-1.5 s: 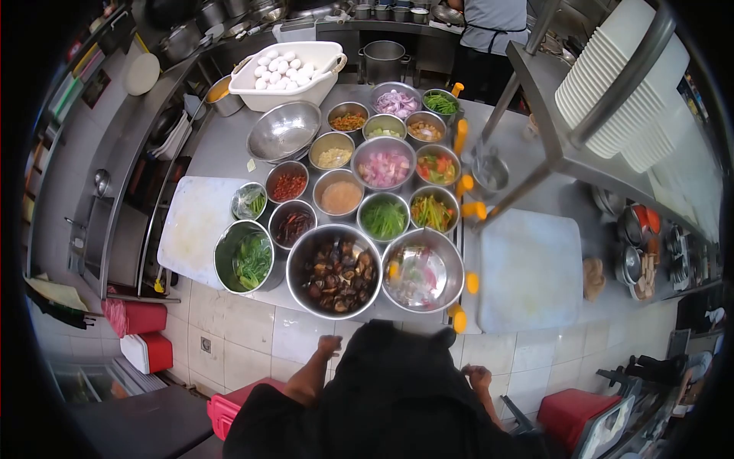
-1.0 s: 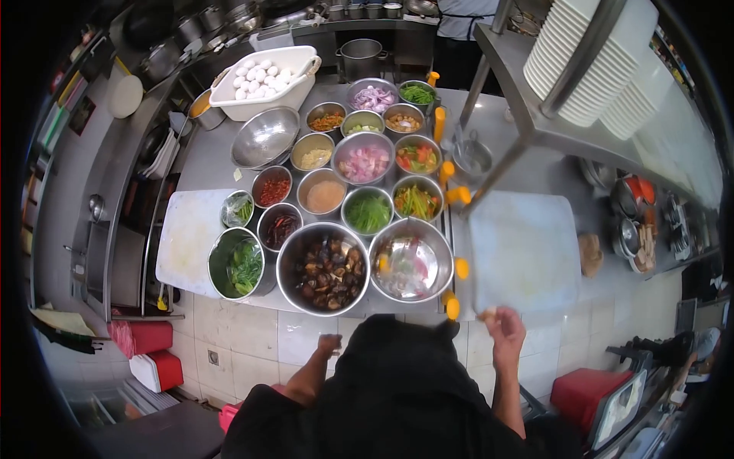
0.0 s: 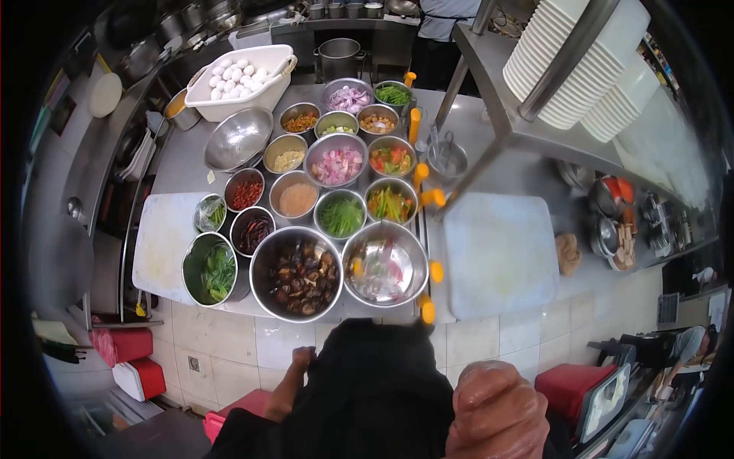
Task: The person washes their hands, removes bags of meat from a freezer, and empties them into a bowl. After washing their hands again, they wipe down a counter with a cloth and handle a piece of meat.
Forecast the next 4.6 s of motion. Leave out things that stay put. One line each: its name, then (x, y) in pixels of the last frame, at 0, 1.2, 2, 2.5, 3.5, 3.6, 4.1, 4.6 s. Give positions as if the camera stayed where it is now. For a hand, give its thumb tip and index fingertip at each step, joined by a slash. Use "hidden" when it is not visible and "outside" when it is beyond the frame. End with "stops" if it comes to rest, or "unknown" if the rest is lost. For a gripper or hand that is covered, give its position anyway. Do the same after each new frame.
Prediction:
small piece of cooked meat: hidden hidden (465, 270) (513, 302) (597, 401) (601, 395) (633, 356) (644, 345)
brown wiping cloth: (567, 254) (567, 254) (567, 254) (567, 254) (567, 254) (567, 254) (590, 297) (630, 278)
left hand: (314, 358)/(313, 354) (327, 367)/(327, 363) (320, 348)/(323, 348) (332, 349)/(335, 350) (565, 318)/(560, 307) (583, 293)/(580, 276) (596, 302)/(601, 293) (633, 285)/(637, 277)
right hand: outside (617, 315)/(616, 307) (469, 273)/(474, 265) (515, 308)/(519, 298) (597, 403)/(599, 401) (601, 398)/(603, 395) (634, 358)/(634, 357) (645, 347)/(645, 347)

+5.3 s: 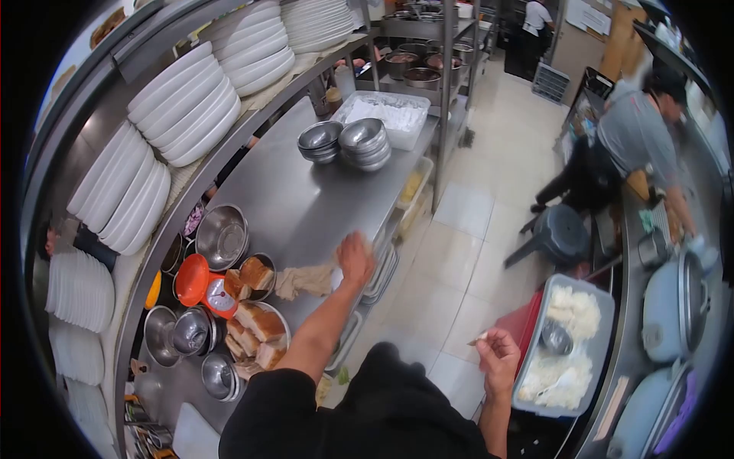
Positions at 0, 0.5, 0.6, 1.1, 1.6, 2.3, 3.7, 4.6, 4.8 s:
small piece of cooked meat: (478, 339) (467, 223) (468, 201) (478, 145) (490, 103) (465, 104) (482, 111) (466, 114) (469, 116)
brown wiping cloth: (357, 249) (390, 183) (397, 174) (427, 149) (439, 131) (364, 184) (368, 186) (367, 185) (362, 187)
left hand: (369, 254)/(359, 235) (403, 186)/(394, 166) (409, 180)/(404, 160) (433, 155)/(436, 137) (446, 134)/(443, 120) (375, 172)/(358, 177) (415, 125)/(421, 131) (373, 190)/(356, 200) (370, 189)/(352, 192)
right hand: (478, 343)/(485, 334) (468, 227)/(471, 220) (468, 203)/(471, 198) (479, 145)/(481, 142) (491, 103)/(489, 102) (468, 104)/(464, 103) (482, 109)/(480, 108) (467, 112)/(464, 111) (471, 114)/(468, 112)

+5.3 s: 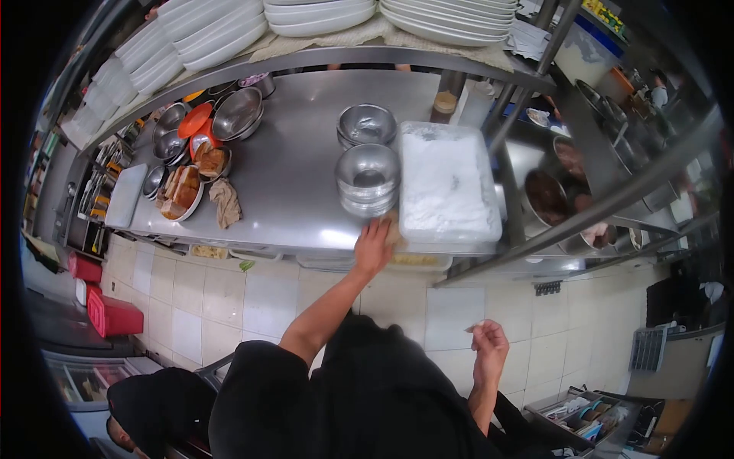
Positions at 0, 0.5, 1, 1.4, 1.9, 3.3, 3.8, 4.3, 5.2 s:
small piece of cooked meat: (473, 328) (474, 332) (481, 332) (458, 317) (392, 280) (331, 268) (321, 278) (321, 278) (330, 264)
brown wiping cloth: (384, 231) (396, 265) (317, 212) (320, 208) (318, 193) (314, 197) stops
left hand: (387, 248)/(388, 222) (397, 269)/(393, 255) (326, 220)/(310, 209) (332, 217)/(320, 199) (324, 203)/(313, 178) stops
right hand: (476, 329)/(482, 323) (478, 333)/(483, 327) (484, 333)/(487, 326) (461, 317)/(466, 310) (393, 283)/(401, 275) (331, 270)/(336, 263) (321, 281)/(325, 272) (320, 283)/(325, 274) (327, 268)/(333, 260)

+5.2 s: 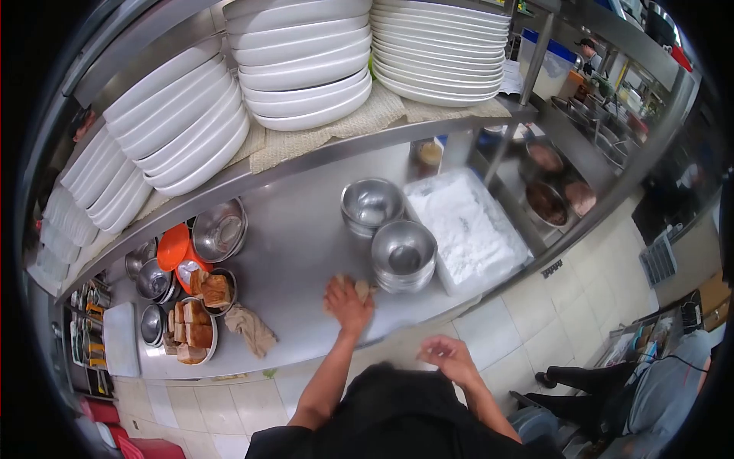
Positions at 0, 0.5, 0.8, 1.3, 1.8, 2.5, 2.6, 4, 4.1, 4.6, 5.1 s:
small piece of cooked meat: (421, 352) (421, 335) (435, 313) (464, 263) (464, 261) (494, 204) (495, 200) (572, 221) (589, 221) hidden hidden
brown wiping cloth: (352, 291) (354, 277) (349, 281) (295, 300) (293, 304) (293, 305) (294, 305) stops
left hand: (367, 298)/(348, 278) (368, 296)/(348, 276) (349, 301)/(335, 285) (297, 308)/(276, 301) (294, 310)/(273, 305) stops
right hand: (421, 357)/(422, 347) (424, 340)/(424, 331) (441, 317)/(439, 307) (470, 270)/(468, 257) (471, 266)/(467, 253) (499, 209)/(496, 197) (501, 205)/(498, 193) (572, 228)/(574, 203) (591, 227)/(593, 204) (632, 234)/(638, 223) (658, 240)/(661, 239)

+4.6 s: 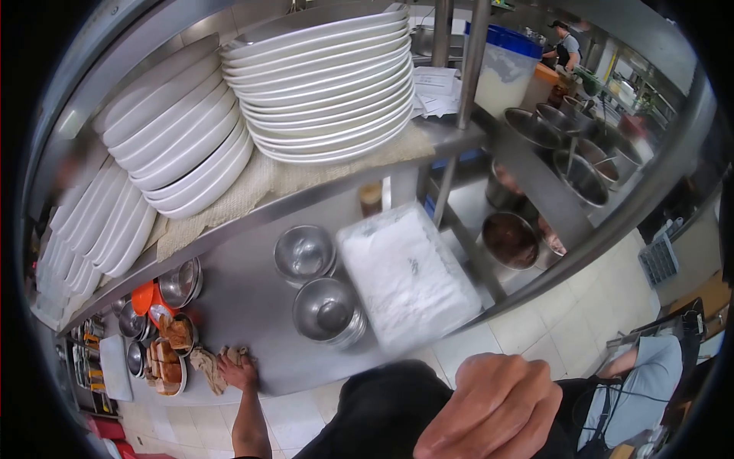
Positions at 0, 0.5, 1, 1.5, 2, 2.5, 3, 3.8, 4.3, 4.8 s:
small piece of cooked meat: hidden hidden hidden (476, 326) (400, 346) (370, 370) (263, 435) outside (138, 448) hidden
left hand: (243, 358)/(224, 352) (242, 357)/(223, 353) (242, 357)/(221, 354) (242, 355)/(222, 352) (241, 356)/(222, 352) (244, 353)/(223, 350) (240, 379)/(217, 368) outside outside outside
right hand: outside outside outside (489, 330)/(500, 298) (408, 350)/(397, 333) (376, 376)/(368, 362) (266, 438)/(258, 424) outside (136, 447)/(133, 443) unknown

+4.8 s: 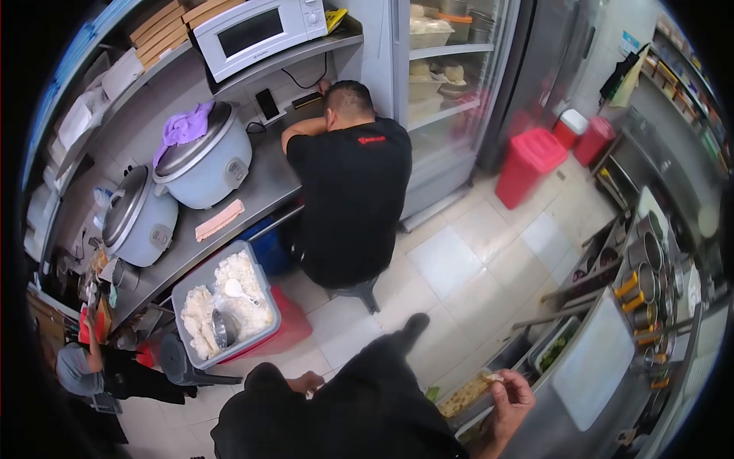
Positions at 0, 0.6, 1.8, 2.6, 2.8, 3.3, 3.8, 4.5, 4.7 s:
small piece of cooked meat: (493, 378) (569, 248) (606, 143) (586, 131) (580, 137) (523, 131) (475, 125) (484, 133) (494, 136)
left hand: (323, 382)/(320, 385) (473, 241)/(466, 245) (495, 199)/(487, 205) (489, 246)/(484, 253) (498, 296)/(492, 305) (477, 299)/(476, 303) (431, 285)/(435, 284) (469, 298)/(471, 299) (489, 305)/(487, 307)
right hand: (496, 386)/(505, 374) (575, 249)/(575, 245) (609, 144)/(609, 143) (590, 130)/(586, 126) (583, 135)/(578, 132) (526, 129)/(521, 126) (479, 125)/(473, 121) (489, 133)/(480, 129) (498, 136)/(489, 132)

